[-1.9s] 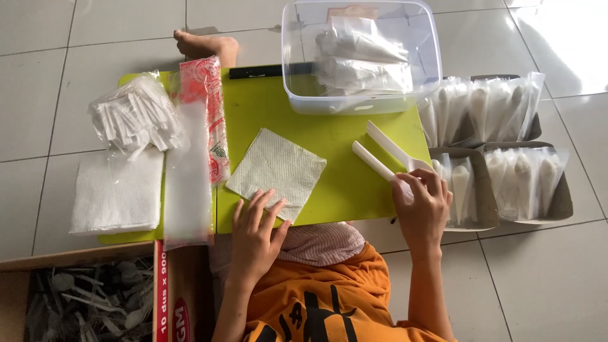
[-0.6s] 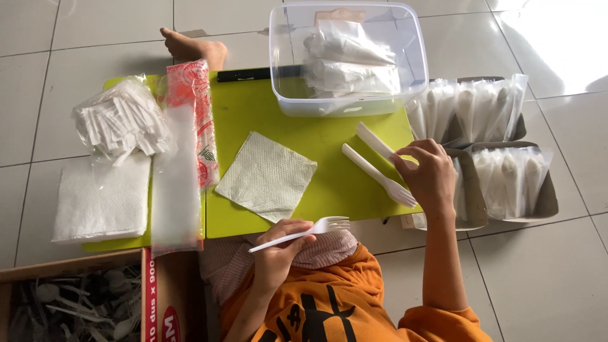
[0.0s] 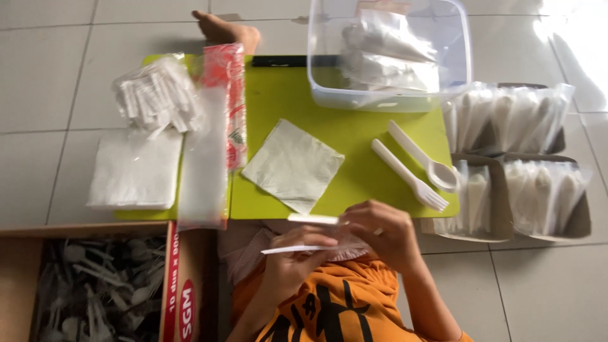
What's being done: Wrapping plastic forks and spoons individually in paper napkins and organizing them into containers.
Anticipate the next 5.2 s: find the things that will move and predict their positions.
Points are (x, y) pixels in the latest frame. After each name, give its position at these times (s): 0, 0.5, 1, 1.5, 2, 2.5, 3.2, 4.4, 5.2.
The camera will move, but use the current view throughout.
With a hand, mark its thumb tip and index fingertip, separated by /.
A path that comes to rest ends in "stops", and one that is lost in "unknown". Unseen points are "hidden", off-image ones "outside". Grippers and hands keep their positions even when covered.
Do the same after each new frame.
white plastic fork: (309, 248) (299, 234) (315, 216) (337, 196) (303, 209) (301, 200) (303, 198) (295, 197) (296, 193)
white plastic spoon: (333, 221) (315, 236) (306, 197) (310, 216) (302, 202) (301, 196) (301, 195) (296, 196) (296, 192)
left hand: (336, 258)/(335, 245) (315, 246)/(313, 235) (319, 228)/(306, 211) (306, 239)/(301, 232) (298, 235)/(303, 213) (308, 235)/(299, 205) (288, 229)/(287, 202) (282, 202)/(289, 195) (282, 196)/(289, 191)
right hand: (346, 228)/(344, 220) (331, 248)/(320, 228) (316, 226)/(317, 215) (332, 226)/(337, 213) (312, 230)/(312, 226) (312, 225)/(314, 227) (320, 194)/(310, 180) (322, 194)/(314, 188) (344, 193)/(327, 184)

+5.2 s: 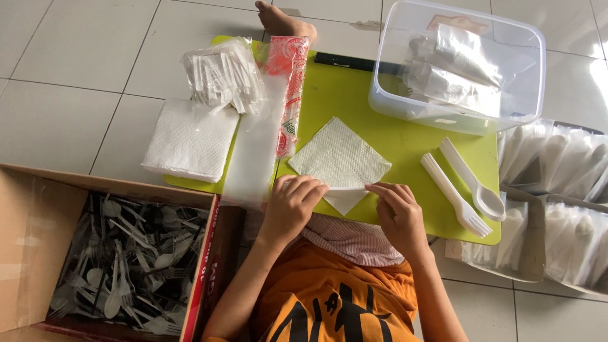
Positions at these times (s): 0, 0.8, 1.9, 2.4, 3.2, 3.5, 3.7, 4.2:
white plastic fork: (334, 190) (329, 192) (320, 189) (323, 193) (324, 194) hidden hidden hidden
white paper napkin: (339, 163) (339, 163) (338, 164) (338, 169) (340, 175) (336, 182) (335, 182) (333, 178)
left hand: (320, 190)/(328, 186) (311, 196)/(325, 191) (304, 197)/(314, 174) (312, 194)/(307, 177) (316, 207)/(304, 179) (308, 202)/(298, 195) (304, 197)/(299, 182) (303, 202)/(300, 176)
right hand: (383, 198)/(367, 187) (343, 215)/(344, 196) (344, 201)/(344, 188) (358, 197)/(352, 192) (365, 194)/(361, 189) (367, 194)/(363, 183) (367, 194)/(362, 179) (368, 194)/(362, 175)

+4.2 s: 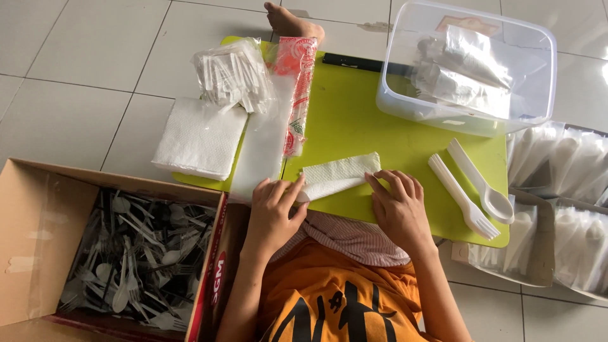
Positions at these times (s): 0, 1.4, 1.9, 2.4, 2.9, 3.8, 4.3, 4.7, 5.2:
white paper napkin: (338, 178) (335, 192) (331, 184) (329, 195) (327, 196) (327, 195) (345, 189) (351, 177) (353, 139)
left hand: (308, 201)/(306, 176) (298, 191)/(296, 184) (298, 197)/(299, 170) (299, 195)/(296, 189) (307, 213)/(298, 200) (308, 213)/(305, 200) (329, 222)/(334, 207) (350, 215)/(350, 201) (359, 166)/(359, 158)
right hand: (374, 195)/(368, 176) (369, 194)/(370, 186) (371, 194)/(368, 177) (373, 193)/(369, 188) (368, 194)/(366, 189) (366, 180)/(365, 178) (371, 159)/(363, 155) (373, 164)/(358, 145) (365, 196)/(364, 169)

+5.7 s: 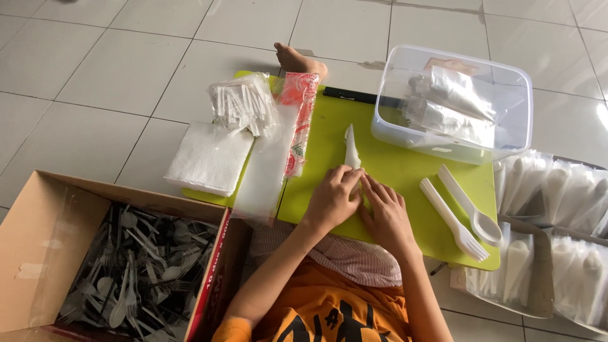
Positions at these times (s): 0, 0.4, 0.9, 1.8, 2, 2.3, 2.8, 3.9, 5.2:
white paper napkin: (352, 160) (351, 173) (328, 197) (297, 198) (294, 200) (293, 199) (328, 182) (361, 160) (364, 161)
left hand: (355, 192)/(360, 172) (348, 206)/(354, 184) (305, 207)/(317, 195) (271, 204)/(274, 195) (272, 199)/(276, 195) (267, 200)/(268, 191) (264, 209)/(259, 187) (256, 217)/(260, 209) (268, 231)/(265, 214)
right hand: (359, 209)/(360, 176) (374, 165)/(354, 145) (359, 183)/(356, 182) (339, 202)/(336, 193) (336, 199)/(325, 191) (333, 197)/(326, 193) (333, 202)/(328, 200) (352, 195)/(343, 175) (348, 195)/(346, 174)

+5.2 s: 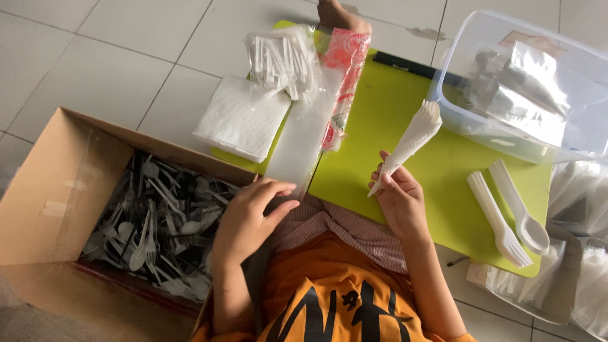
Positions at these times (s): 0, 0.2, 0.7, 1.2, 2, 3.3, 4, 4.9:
white paper napkin: (409, 143) (410, 140) (411, 143) (407, 146) (362, 201) (418, 179) (408, 212) (386, 223)
clear plastic sleeve: hidden hidden hidden hidden (340, 208) (362, 219) (360, 245) (363, 252)
left hand: (296, 206)/(296, 187) (284, 228)/(271, 224) (301, 194)/(292, 194) (318, 246)/(323, 249) (354, 240)/(352, 186) (364, 222)/(368, 216) (360, 233)/(368, 220) (368, 244)/(373, 226)
right hand: (384, 178)/(384, 154) (384, 177)/(384, 152) (385, 180)/(385, 156) (387, 186)/(381, 161) (358, 246)/(348, 230) (372, 215)/(381, 196) (437, 210)/(450, 192) (421, 219)/(420, 182)

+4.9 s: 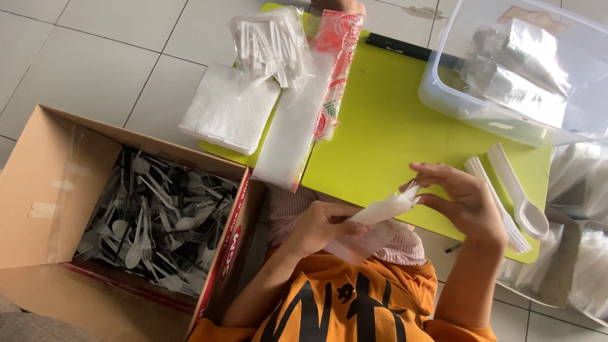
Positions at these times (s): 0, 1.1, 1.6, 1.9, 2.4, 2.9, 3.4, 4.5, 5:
white paper napkin: (382, 211) (362, 201) (335, 201) (360, 194) (550, 25) (496, 28) (502, 55) hidden hidden
clear plastic sleeve: (359, 241) (361, 223) (336, 225) (357, 204) (544, 27) (497, 24) (503, 52) hidden hidden
white paper napkin: (230, 108) (230, 108) (230, 108) (230, 108) (230, 108) (230, 108) (230, 108) (230, 108) (234, 88)
left hand: (364, 233)/(368, 215) (366, 213)/(365, 201) (352, 194)/(349, 172) (354, 197)/(347, 191) (346, 176)/(353, 168) (342, 184)/(348, 183) (310, 193)/(311, 173) (289, 187)/(288, 183) unknown
right hand: (417, 206)/(415, 168) (388, 184)/(384, 184) (357, 197)/(350, 186) (353, 214)/(366, 199) (588, 32)/(586, 35) (520, 44)/(522, 46) (523, 76)/(540, 29) (267, 140)/(264, 122) (267, 115)/(261, 113)

